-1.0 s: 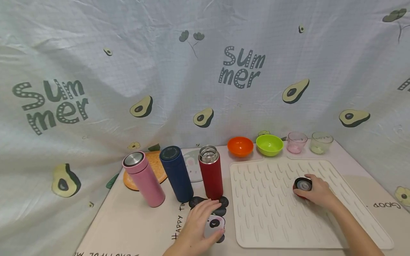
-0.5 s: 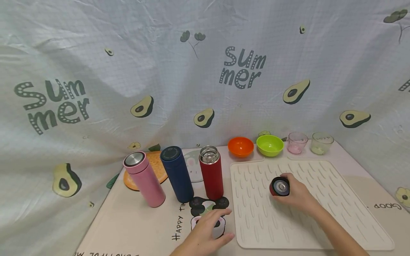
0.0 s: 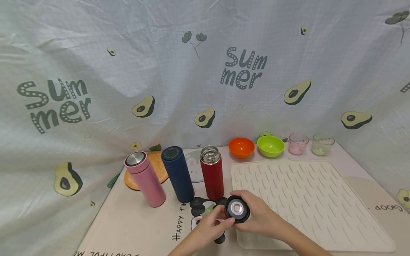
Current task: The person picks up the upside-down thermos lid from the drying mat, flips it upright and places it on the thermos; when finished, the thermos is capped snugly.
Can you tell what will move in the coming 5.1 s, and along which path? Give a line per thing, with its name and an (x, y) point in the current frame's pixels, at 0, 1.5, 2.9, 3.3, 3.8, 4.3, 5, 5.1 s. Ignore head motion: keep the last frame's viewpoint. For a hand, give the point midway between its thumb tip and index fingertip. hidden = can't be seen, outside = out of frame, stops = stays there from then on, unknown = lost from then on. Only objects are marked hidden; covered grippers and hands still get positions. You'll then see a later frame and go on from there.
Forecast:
red thermos lid with steel top: (237, 209) (230, 214) (212, 148) (211, 148) (211, 148) (209, 150) stops
left hand: (231, 212) (223, 212) (205, 158) stops
right hand: (229, 209) (223, 211) (209, 146) (207, 146) (207, 145) (206, 148) stops

